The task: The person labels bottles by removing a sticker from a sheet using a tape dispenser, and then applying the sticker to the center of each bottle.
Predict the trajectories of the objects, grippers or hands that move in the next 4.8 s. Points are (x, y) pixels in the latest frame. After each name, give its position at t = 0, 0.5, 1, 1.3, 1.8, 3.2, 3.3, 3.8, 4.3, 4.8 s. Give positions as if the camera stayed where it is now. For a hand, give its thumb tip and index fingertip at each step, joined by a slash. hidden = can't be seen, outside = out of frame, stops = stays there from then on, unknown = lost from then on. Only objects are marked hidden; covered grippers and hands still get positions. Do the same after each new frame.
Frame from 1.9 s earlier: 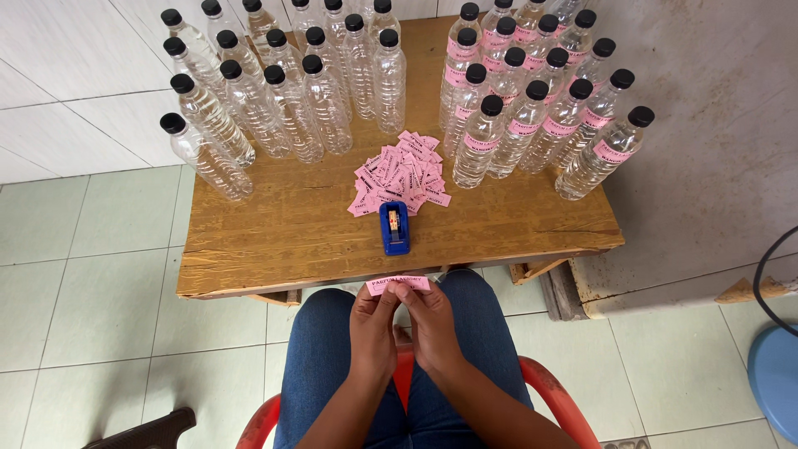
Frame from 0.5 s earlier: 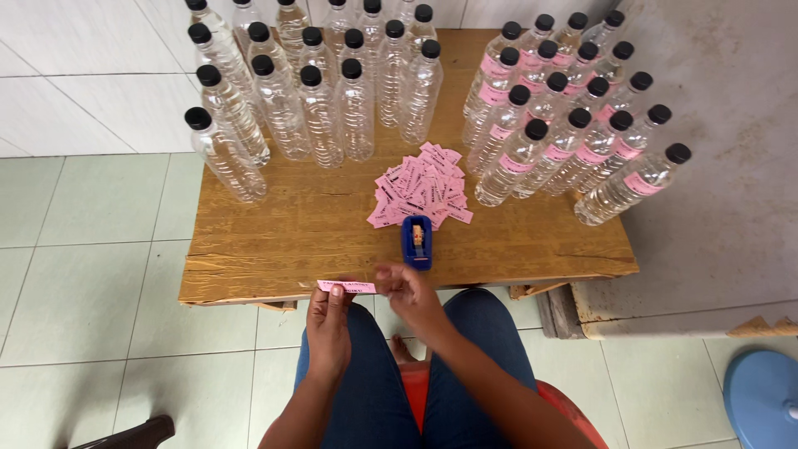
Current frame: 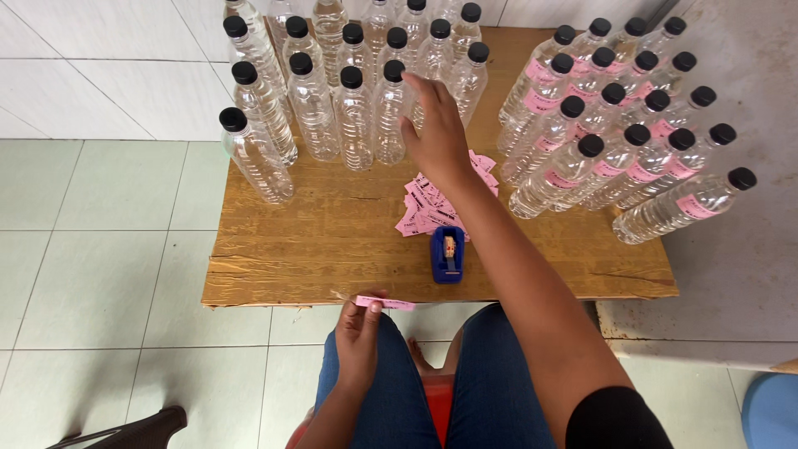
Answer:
clear plastic bottle with black cap: (391, 118) (395, 125) (404, 189) (414, 247) (417, 253) stops
pink paper label with tape: (385, 303) (384, 302) (394, 305) (422, 325) (430, 325) (465, 362) (474, 365) (495, 367) (496, 367) (514, 363)
left hand: (375, 303)/(382, 298) (377, 301)/(382, 300) (388, 304)/(385, 310) (419, 322)/(412, 328) (427, 324)/(426, 319) (456, 363)/(458, 364) (464, 365)/(466, 369) (482, 370)/(484, 365) (485, 373)/(479, 345) (462, 363)/(461, 350)
right hand: (404, 116)/(404, 75) (398, 94)/(407, 75) (407, 169)/(415, 145) (417, 233)/(417, 209) (419, 246)/(421, 207) (528, 343)/(528, 297) (521, 360)/(512, 323) (515, 376)/(514, 354) (491, 371)/(488, 354) (511, 359)/(512, 356)

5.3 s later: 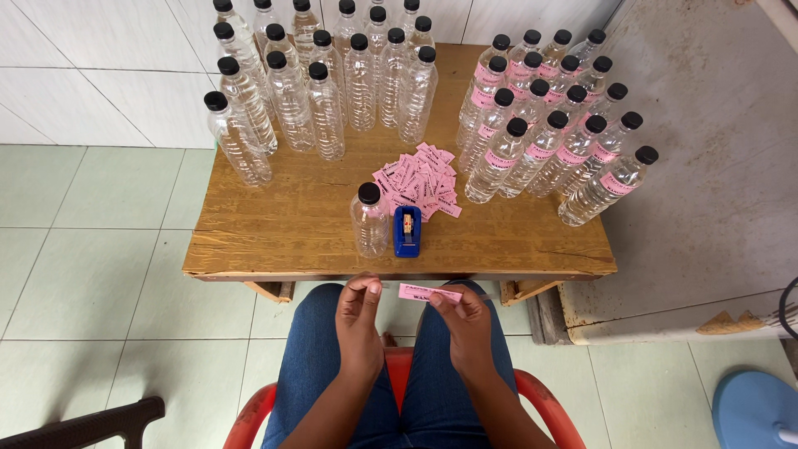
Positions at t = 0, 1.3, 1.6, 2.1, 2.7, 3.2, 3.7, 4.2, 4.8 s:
pink paper label with tape: (430, 294) (376, 245) (376, 244) (378, 244) (371, 238) (374, 240) (375, 239) (379, 238) (375, 232)
left hand: (375, 286)/(376, 281) (329, 227)/(330, 228) (331, 224)/(332, 225) (338, 223)/(341, 220) (336, 211)/(339, 210) (338, 215)/(339, 213) (339, 213)/(340, 211) (340, 215)/(342, 215) (330, 213)/(333, 216)
right hand: (434, 298)/(433, 292) (376, 247)/(380, 244) (377, 249)/(380, 246) (380, 247)/(382, 247) (373, 244)/(377, 242) (374, 244)/(379, 243) (379, 244)/(384, 245) (385, 242)/(389, 245) (384, 237)/(389, 238)

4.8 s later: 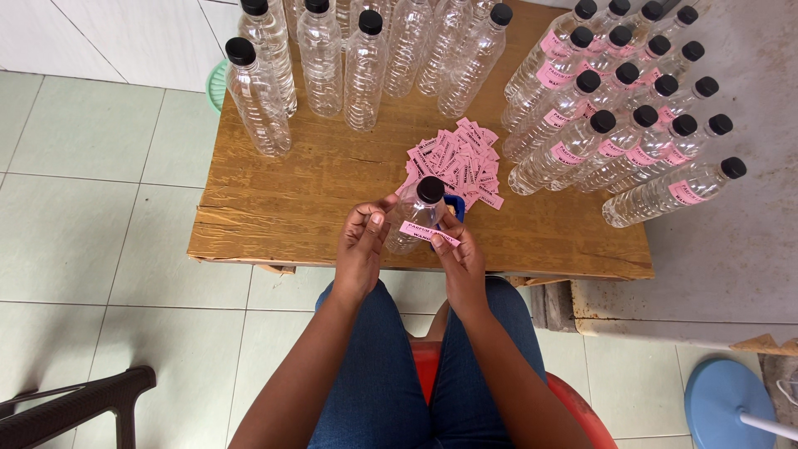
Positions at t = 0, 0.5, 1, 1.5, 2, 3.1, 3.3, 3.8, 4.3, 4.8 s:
clear plastic bottle with black cap: (415, 217) (413, 222) (407, 226) (406, 226) (407, 230) stops
pink paper label with tape: (429, 234) (427, 238) (422, 241) (419, 244) (419, 248) (410, 243) stops
left hand: (381, 211)/(383, 214) (381, 211)/(384, 211) (380, 212)/(382, 211) (377, 213)/(383, 208) (376, 211)/(374, 200) (424, 246)/(384, 203) (425, 249)/(386, 202) (420, 253)/(390, 202) (417, 254)/(390, 204) (397, 245)/(395, 202)
right hand: (437, 239)/(441, 241) (434, 242)/(439, 247) (427, 244)/(428, 246) (424, 247)/(427, 251) (423, 248)/(426, 253) (417, 243)/(427, 245) (419, 244)/(428, 243) stops

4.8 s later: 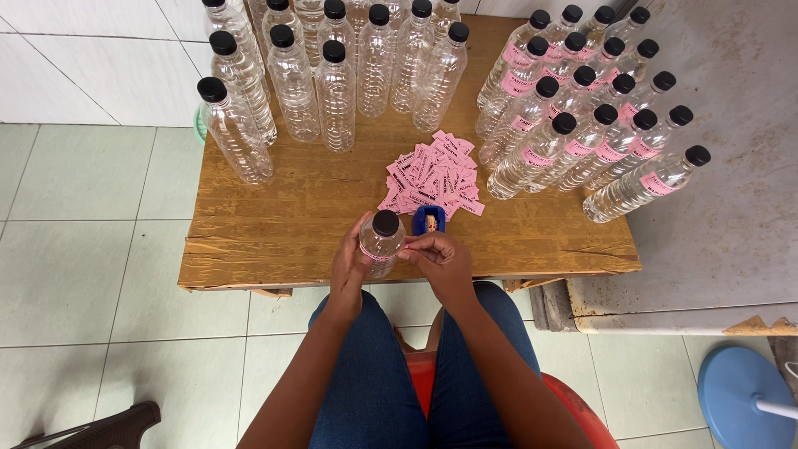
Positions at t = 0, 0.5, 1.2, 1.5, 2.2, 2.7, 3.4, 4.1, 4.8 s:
left hand: (373, 255)/(370, 214) (405, 264)/(372, 217) (406, 263)/(377, 217) (403, 266)/(376, 217) (414, 266)/(382, 222) (415, 269)/(384, 226) (415, 266)/(370, 226) stops
right hand: (401, 254)/(407, 247) (398, 259)/(405, 254) (400, 258)/(407, 252) (408, 252)/(409, 247) (423, 240)/(423, 228) (430, 239)/(428, 231) (418, 226)/(416, 214) (410, 224)/(408, 218) (409, 223)/(409, 217)

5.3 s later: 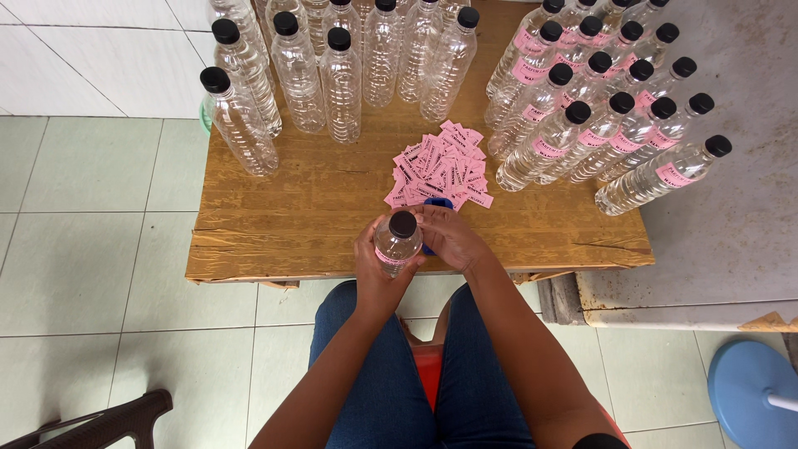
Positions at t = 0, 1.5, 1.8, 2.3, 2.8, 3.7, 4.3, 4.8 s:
clear plastic bottle with black cap: (398, 244) (395, 245) (397, 247) (394, 246) (392, 247) (388, 247) (459, 262) (562, 231)
pink paper label with tape: (391, 259) (390, 259) (393, 262) (392, 262) (391, 260) (377, 250) (457, 263) (560, 237)
left hand: (425, 262)/(380, 222) (424, 265)/(383, 220) (386, 260)/(382, 221) (380, 255)/(379, 219) (374, 254)/(378, 216) (350, 233)/(374, 204) (435, 252)/(443, 217) (567, 234)/(557, 194)
right hand: (411, 218)/(405, 212) (437, 244)/(405, 218) (434, 239)/(408, 212) (425, 229)/(401, 219) (421, 228)/(397, 219) (427, 237)/(405, 221) (506, 242)/(468, 221) (525, 255)/(560, 216)

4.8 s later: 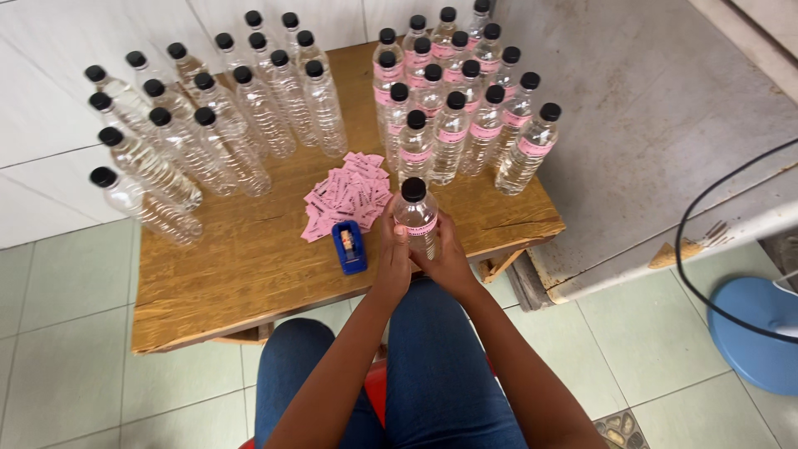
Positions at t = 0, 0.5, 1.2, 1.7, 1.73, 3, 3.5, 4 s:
clear plastic bottle with black cap: (418, 223) (469, 196) (480, 183) (488, 172) (488, 171) (495, 164) stops
pink paper label with tape: (418, 228) (469, 199) (481, 185) (490, 175) (489, 174) (497, 168) stops
left hand: (400, 225)/(396, 193) (457, 228)/(439, 204) (484, 223)/(463, 200) (496, 214)/(472, 190) (495, 213)/(472, 189) (502, 217)/(477, 181) stops
right hand: (403, 253)/(426, 210) (453, 217)/(491, 196) (469, 221)/(499, 194) stops

